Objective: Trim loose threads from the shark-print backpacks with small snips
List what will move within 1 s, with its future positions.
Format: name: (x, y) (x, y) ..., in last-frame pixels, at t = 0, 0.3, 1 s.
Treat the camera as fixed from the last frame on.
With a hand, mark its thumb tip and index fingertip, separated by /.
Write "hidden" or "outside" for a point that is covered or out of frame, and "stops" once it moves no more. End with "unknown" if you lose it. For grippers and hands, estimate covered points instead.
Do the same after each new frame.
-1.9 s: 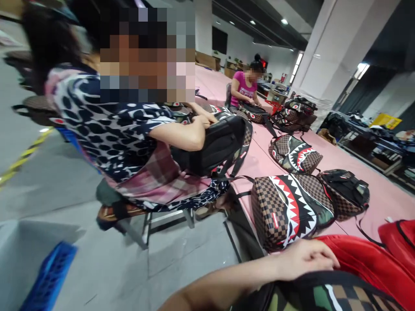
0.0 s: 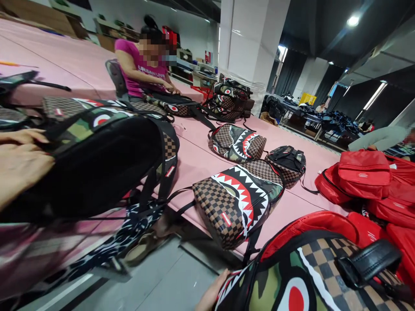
checkered camo shark-print backpack: (314, 272) (324, 276) (312, 278)
left hand: (234, 271)/(239, 276) (241, 272)/(250, 279) outside

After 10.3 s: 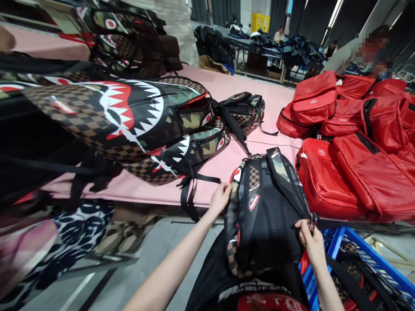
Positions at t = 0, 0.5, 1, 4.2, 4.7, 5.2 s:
small red-handled thread snips: (311, 229) (312, 272) hidden hidden hidden (324, 167)
right hand: (303, 223)/(297, 226) (320, 262)/(302, 261) unknown

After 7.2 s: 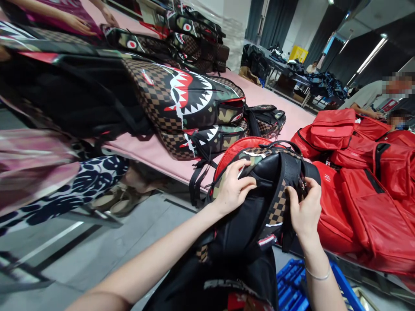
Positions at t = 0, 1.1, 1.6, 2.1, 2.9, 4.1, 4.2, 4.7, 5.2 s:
checkered camo shark-print backpack: (256, 203) (258, 200) (260, 201) (258, 190) (258, 194) (260, 192) stops
small red-handled thread snips: (303, 188) (266, 185) (274, 188) (269, 216) (272, 225) (264, 222) (265, 221) (267, 212) (267, 205)
left hand: (253, 184)/(255, 185) (255, 183)/(256, 184) (252, 177)/(253, 179) (258, 200)/(259, 201) (250, 222)/(250, 218) (252, 225)/(252, 218) (252, 225)/(253, 219) (252, 218)/(250, 224) (249, 216)/(249, 212)
right hand: (292, 187)/(304, 179) (273, 192)/(272, 187) (275, 189)/(274, 187) (263, 207)/(263, 211) (270, 227)/(269, 223) (263, 225)/(263, 219) (263, 226)/(262, 221) (263, 202)/(258, 205) (269, 207)/(267, 205)

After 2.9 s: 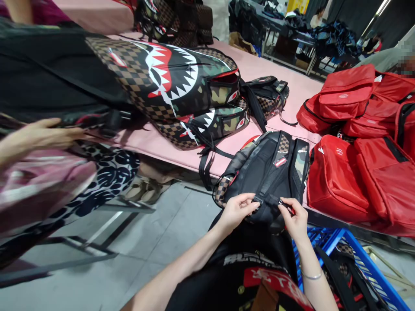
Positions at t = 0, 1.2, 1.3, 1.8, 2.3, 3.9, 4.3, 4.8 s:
small red-handled thread snips: (283, 204) (275, 202) (275, 201) (276, 193) (276, 185) (312, 207) (287, 198) (287, 201)
left hand: (260, 204)/(259, 199) (262, 206)/(262, 199) (262, 206)/(262, 199) (261, 199)/(260, 206) (258, 198)/(258, 193) (235, 185)/(233, 190) (279, 208)/(277, 203) (273, 207)/(272, 204)
right hand: (281, 207)/(280, 203) (273, 205)/(273, 200) (273, 206)/(272, 201) (271, 183)/(266, 186) (277, 188)/(275, 185) (310, 208)/(306, 211) (281, 196)/(280, 203) (281, 198)/(278, 201)

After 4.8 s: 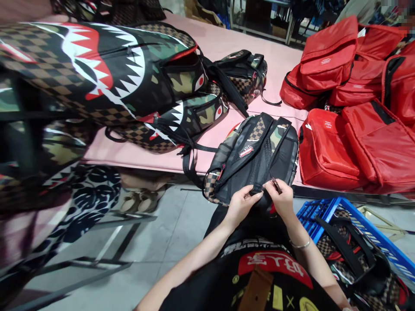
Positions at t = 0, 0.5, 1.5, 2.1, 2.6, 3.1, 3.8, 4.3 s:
small red-handled thread snips: (276, 186) (279, 190) (273, 187) (272, 184) (270, 177) (276, 193) (283, 185) (277, 181)
left hand: (263, 194)/(262, 191) (260, 192)/(260, 186) (262, 194)/(262, 190) (256, 186)/(259, 191) (259, 191)/(258, 188) (254, 189)/(256, 186) (254, 185)/(253, 187) (254, 151)/(252, 157)
right hand: (268, 184)/(267, 188) (276, 193)/(274, 188) (269, 191)/(268, 186) (267, 175)/(263, 178) (263, 176)/(268, 181) (272, 198)/(273, 191) (283, 187)/(282, 186) (279, 174)/(275, 176)

